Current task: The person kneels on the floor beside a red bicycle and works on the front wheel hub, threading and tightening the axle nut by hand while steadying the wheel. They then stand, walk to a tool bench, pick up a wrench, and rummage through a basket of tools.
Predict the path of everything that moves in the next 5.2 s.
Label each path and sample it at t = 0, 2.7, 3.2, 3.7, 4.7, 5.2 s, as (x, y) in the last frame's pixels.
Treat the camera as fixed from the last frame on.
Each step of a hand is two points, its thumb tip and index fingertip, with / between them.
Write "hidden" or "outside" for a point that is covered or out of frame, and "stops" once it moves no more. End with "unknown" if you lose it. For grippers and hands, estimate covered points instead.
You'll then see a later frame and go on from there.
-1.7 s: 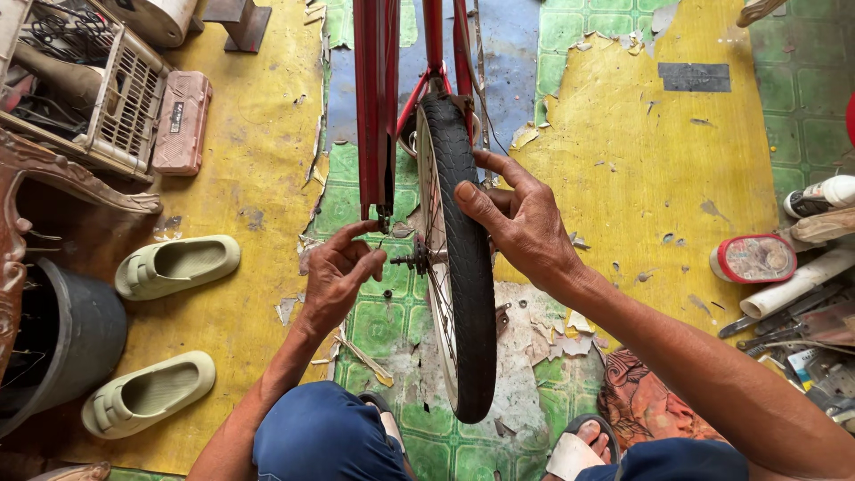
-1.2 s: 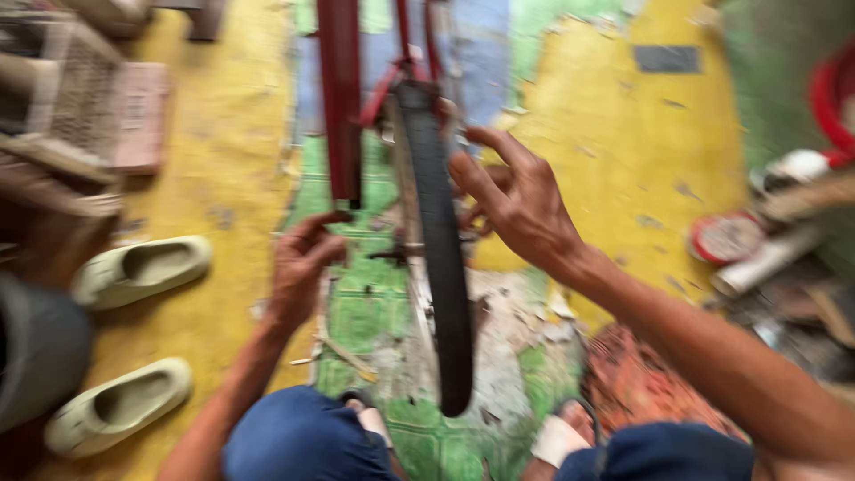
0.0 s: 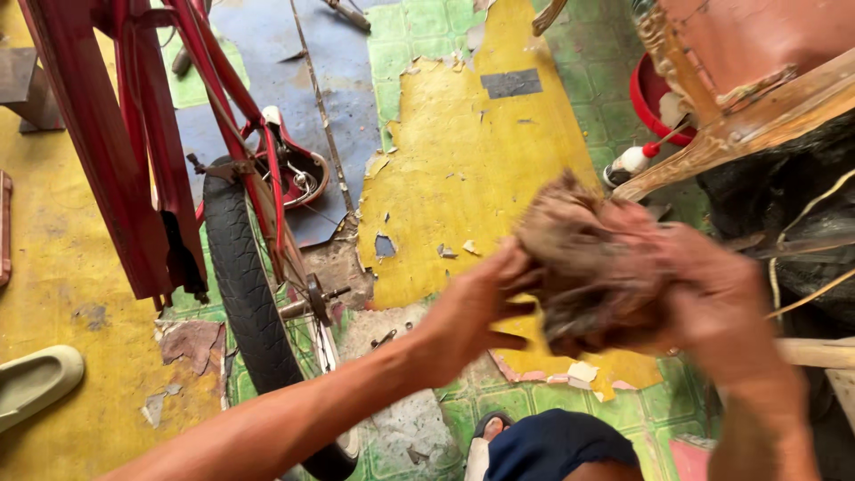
reddish cloth rag: (594, 267) (580, 136) (640, 284) (593, 256) (564, 295) (503, 305)
left hand: (503, 255)/(541, 262) (562, 37)/(573, 60) (621, 208)/(631, 224) (604, 181)/(627, 176) (477, 217)/(472, 148) (230, 212)/(185, 142)
right hand: (670, 274)/(629, 241) (611, 44)/(617, 58) unknown

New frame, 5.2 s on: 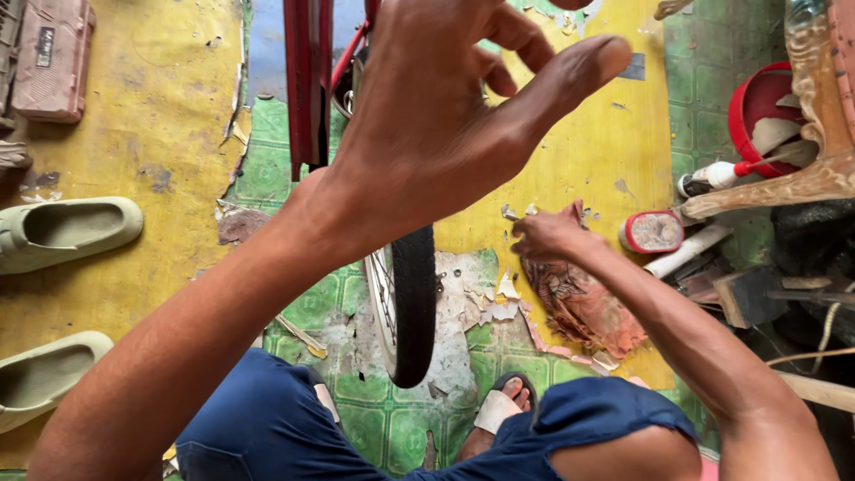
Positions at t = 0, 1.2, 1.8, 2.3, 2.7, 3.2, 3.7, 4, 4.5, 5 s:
round metal band brake: hidden hidden (485, 224) (506, 232) (465, 258) (458, 263) stops
bicycle wheel with black tire: (405, 287) (405, 287) (405, 287) (405, 287) (405, 287) (420, 201) (411, 203) (401, 201) (390, 203) (383, 202)
left hand: (600, 73)/outside (274, 206)/(271, 192) (506, 174)/(492, 125) (381, 122)/(380, 112) (338, 242)/(331, 217) (373, 231)/(362, 209) (379, 231)/(368, 221) (374, 223)/(367, 197) (370, 224)/(360, 179) (364, 230)/(348, 223)
right hand: (514, 248)/(515, 237) (436, 298)/(432, 292) (488, 185)/(485, 183) (508, 174)/(504, 175) (460, 216)/(460, 213) (419, 201)/(425, 228) (417, 220)/(419, 221) (413, 224)/(425, 231) (417, 229)/(420, 211) (417, 219)/(415, 212)

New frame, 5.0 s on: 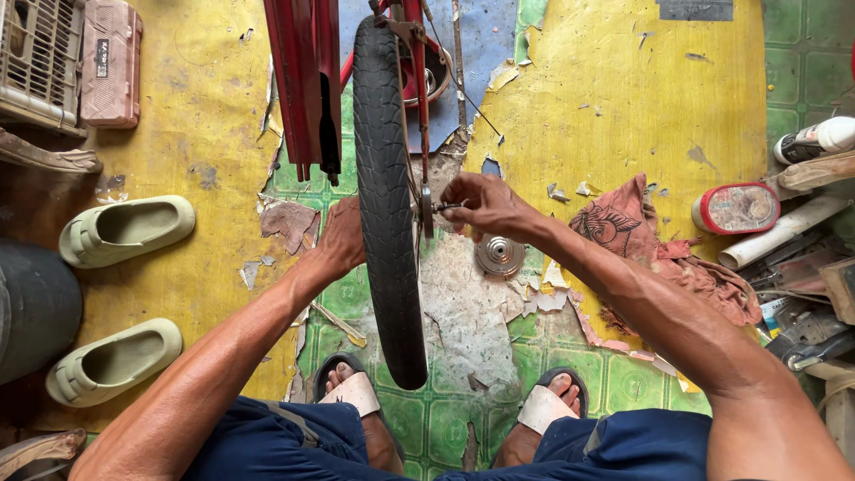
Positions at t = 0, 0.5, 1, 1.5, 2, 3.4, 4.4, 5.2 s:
left hand: (393, 223)/(378, 215) (383, 219)/(365, 222) (382, 220)/(364, 222) (382, 221)/(365, 221) (386, 221)/(369, 220) (387, 220)/(369, 217) (388, 217)/(377, 195) (389, 217)/(375, 203)
right hand: (446, 210)/(446, 202) (447, 190)/(445, 211) (442, 201)/(443, 200) (442, 200)/(442, 200) (441, 197)/(447, 222) (443, 199)/(445, 216) (479, 219)/(482, 232) (447, 194)/(449, 215)

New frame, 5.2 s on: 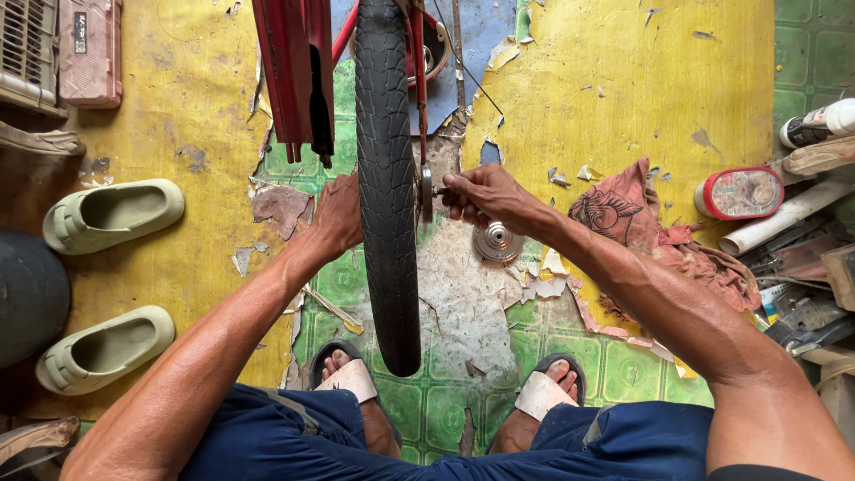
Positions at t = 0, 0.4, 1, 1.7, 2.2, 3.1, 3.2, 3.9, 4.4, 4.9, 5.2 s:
right hand: (447, 177)/(448, 199) (450, 179)/(445, 200) (446, 183)/(445, 193) (449, 187)/(448, 187) (448, 185)/(447, 188) (450, 180)/(452, 190) (449, 181)/(450, 192) (451, 177)/(454, 202) (450, 195)/(451, 185) (446, 191)/(447, 190) (448, 185)/(449, 193)

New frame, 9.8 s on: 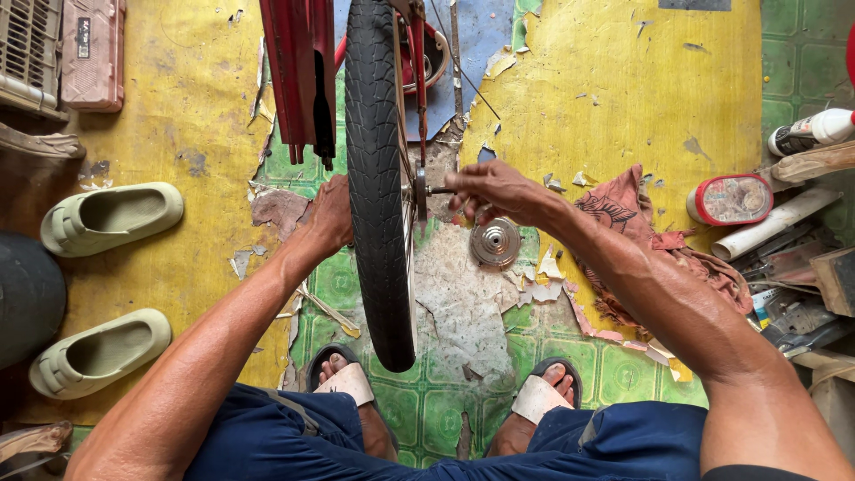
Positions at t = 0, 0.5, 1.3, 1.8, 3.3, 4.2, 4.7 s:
round metal band brake: (494, 240) (494, 240) (487, 230) (476, 216) (441, 180) (440, 182) (420, 184)
left hand: (377, 202)/(365, 197) (377, 200)/(363, 197) (380, 197)/(369, 187) (379, 201)/(367, 191) (377, 208)/(382, 185) (375, 208)/(365, 200) (380, 206)/(367, 199)
right hand: (453, 182)/(455, 196) (455, 180)/(455, 196) (472, 262)/(516, 231) (468, 244)/(486, 214) (438, 218)/(446, 159) (440, 202)/(441, 161) (421, 219)/(423, 160)

